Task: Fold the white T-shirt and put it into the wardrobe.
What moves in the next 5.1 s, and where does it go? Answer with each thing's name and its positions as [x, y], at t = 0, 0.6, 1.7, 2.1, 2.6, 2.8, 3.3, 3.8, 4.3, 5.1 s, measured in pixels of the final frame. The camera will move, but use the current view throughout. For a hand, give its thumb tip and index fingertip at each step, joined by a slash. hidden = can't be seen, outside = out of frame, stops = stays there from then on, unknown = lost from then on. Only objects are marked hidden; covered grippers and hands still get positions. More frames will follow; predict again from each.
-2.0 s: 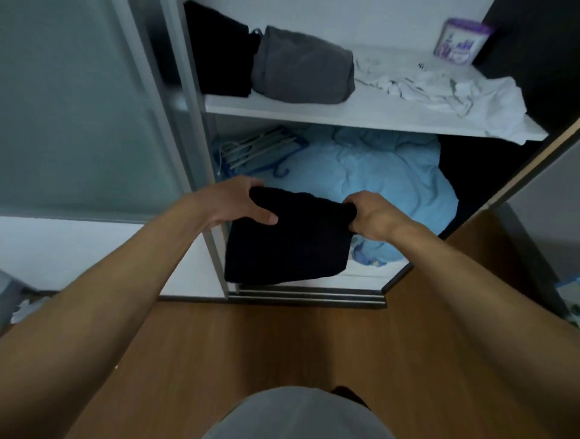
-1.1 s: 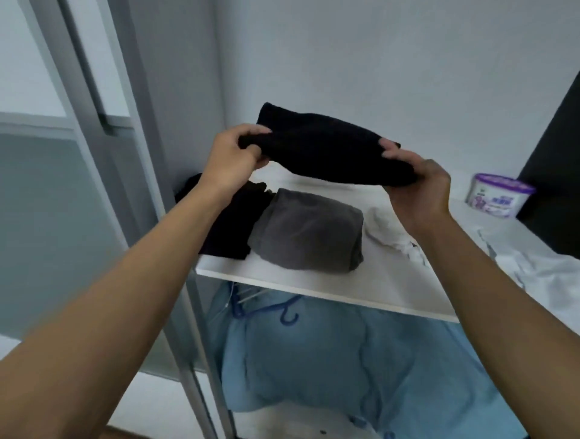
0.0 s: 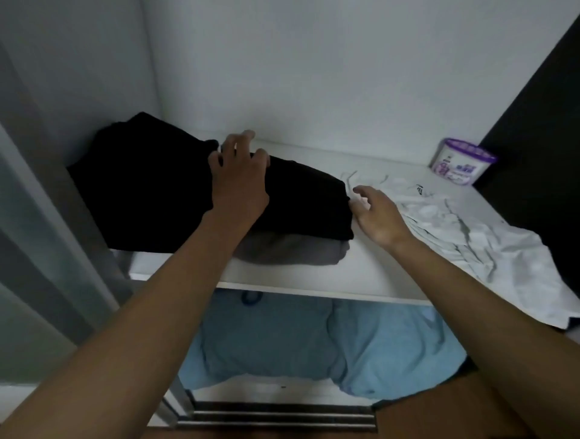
black top: [295, 199] [282, 198] stops
white T-shirt: [462, 240] [503, 243] outside hidden outside hidden outside outside outside outside
left hand: [250, 185]/[262, 163] [427, 258]/[413, 265] outside outside outside outside outside outside outside outside
right hand: [351, 203]/[352, 193] [490, 270]/[487, 272] outside outside outside outside outside outside outside outside

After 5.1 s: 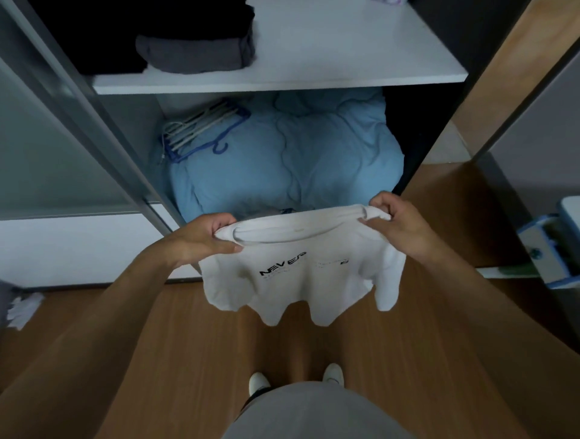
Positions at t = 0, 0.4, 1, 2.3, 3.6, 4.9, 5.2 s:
white T-shirt: [304, 262] [305, 245] [291, 267] [304, 284] [294, 290] [284, 298] [297, 309]
left hand: [243, 251]/[239, 240] [272, 200]/[256, 230] [305, 213]/[301, 215] [291, 267]/[293, 251] [276, 276]/[281, 266] [231, 267]/[229, 268] [244, 259]/[249, 270]
right hand: [361, 220]/[371, 218] [358, 199]/[366, 217] [309, 242]/[296, 238] [306, 237]/[314, 248] [296, 238]/[312, 246] [315, 255]/[298, 265] [292, 296]/[311, 295]

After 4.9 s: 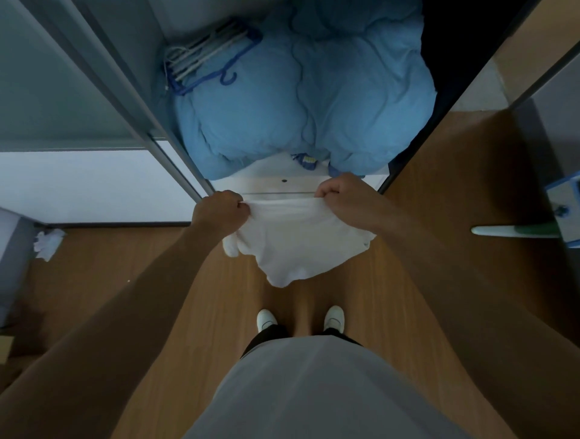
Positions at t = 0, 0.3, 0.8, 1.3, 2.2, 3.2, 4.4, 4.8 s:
white T-shirt: [295, 237] [307, 248] [326, 252] [327, 245] [314, 243] [308, 241] [328, 245] [304, 238]
left hand: [240, 204]/[238, 206] [254, 196]/[259, 208] [288, 193]/[300, 191] [286, 193]/[309, 204] [287, 173]/[293, 185] [302, 195]/[304, 199] [301, 219]/[314, 209] [294, 208]/[305, 200]
right hand: [329, 193]/[311, 203] [303, 234]/[323, 234] [324, 235]/[309, 236] [318, 208]/[307, 196] [341, 204]/[331, 218] [335, 224]/[336, 210] [349, 212]/[339, 206] [320, 239]/[331, 199]

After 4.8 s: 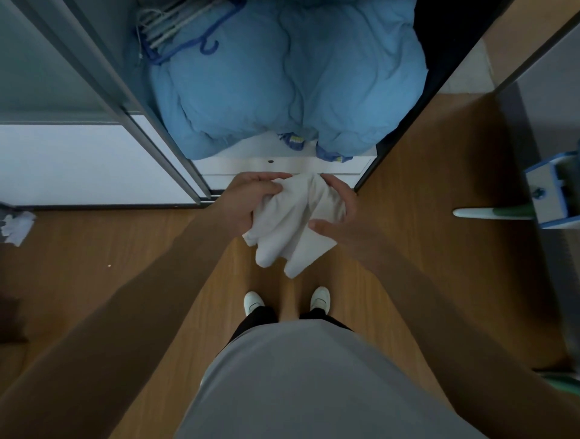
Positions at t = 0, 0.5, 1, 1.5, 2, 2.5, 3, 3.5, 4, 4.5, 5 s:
white T-shirt: [292, 219] [288, 223] [294, 222] [294, 219] [298, 203] [281, 207] [266, 209] [214, 204] [203, 147] [171, 89] outside
left hand: [282, 188]/[293, 180] [268, 185]/[277, 180] [261, 158]/[258, 145] [288, 179]/[277, 190] [197, 171]/[249, 212] [251, 173]/[258, 170] [218, 169]/[225, 169] [179, 154]/[188, 154] [116, 83]/[113, 99] [153, 60]/[147, 52] outside
right hand: [309, 220]/[320, 179] [336, 196]/[331, 198] [332, 198]/[331, 196] [329, 184]/[317, 185] [333, 170]/[321, 171] [327, 185]/[328, 185] [326, 172]/[317, 175] [257, 200]/[251, 182] [247, 115]/[249, 109] [202, 11]/[212, 21] outside

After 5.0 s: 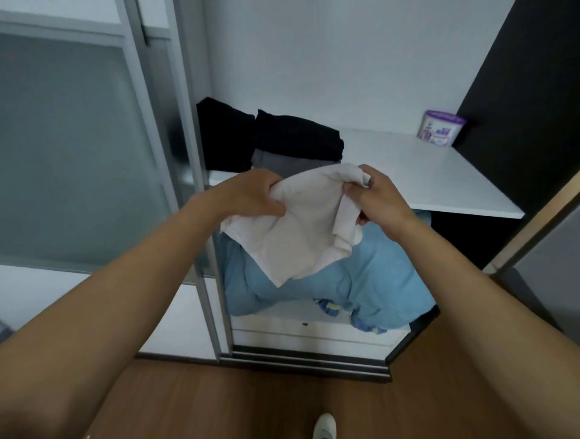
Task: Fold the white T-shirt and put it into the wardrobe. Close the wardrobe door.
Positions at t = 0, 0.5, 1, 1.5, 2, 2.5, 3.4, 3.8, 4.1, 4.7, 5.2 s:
black top: [297, 136] [297, 136] [297, 136] [297, 136] [283, 137] [284, 121] [301, 125] [301, 125] [301, 125] hidden hidden
white T-shirt: [301, 222] [327, 40] [308, 126] [289, 125] [299, 119] [296, 104] [300, 105] [300, 105] [300, 105] hidden hidden
folded gray garment: [288, 163] [288, 163] [288, 163] [288, 163] [291, 158] [292, 139] [301, 135] [301, 135] [301, 135] hidden hidden
pile of folded black clothes: [225, 136] [225, 136] [225, 136] [225, 136] [225, 123] [232, 108] [242, 99] [242, 99] [242, 99] hidden hidden
sliding wardrobe door with frosted glass: [177, 149] [177, 149] [177, 149] [177, 149] [177, 149] [177, 149] [190, 110] [183, 115] [200, 114] [303, 132] [396, 145]
left hand: [288, 209]/[285, 203] [271, 44]/[271, 34] [281, 112]/[278, 110] [258, 117]/[255, 110] [240, 126]/[231, 121] [246, 113]/[244, 109] [204, 148]/[199, 167] [198, 160]/[194, 162] [228, 170]/[224, 167] [337, 174]/[348, 172] [433, 164]/[455, 157]
right hand: [349, 184]/[347, 186] [364, 55]/[363, 34] [338, 112]/[332, 107] [297, 117]/[300, 105] [284, 120]/[287, 120] [287, 105]/[289, 103] [226, 88]/[214, 100] [196, 98]/[184, 104] [232, 103]/[217, 111] [390, 121]/[370, 126] [519, 152]/[509, 148]

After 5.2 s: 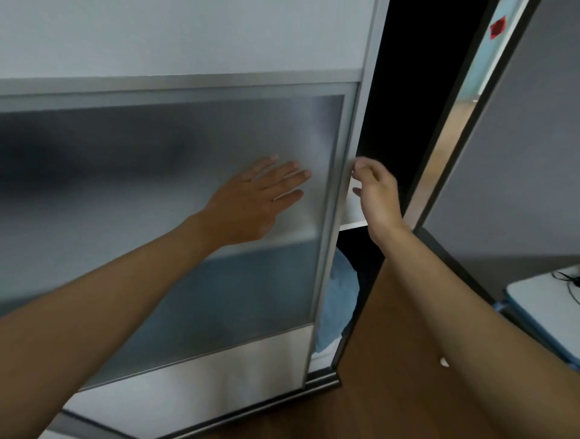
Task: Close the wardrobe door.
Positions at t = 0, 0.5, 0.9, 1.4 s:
sliding wardrobe door with frosted glass: [181, 208] [260, 201] [288, 201] [291, 203]
left hand: [266, 204]/[292, 188] [354, 198]/[381, 176] [373, 201]/[400, 174] [379, 203]/[398, 175]
right hand: [359, 167]/[350, 162] [439, 151]/[417, 155] [448, 152]/[426, 169] [439, 168]/[429, 168]

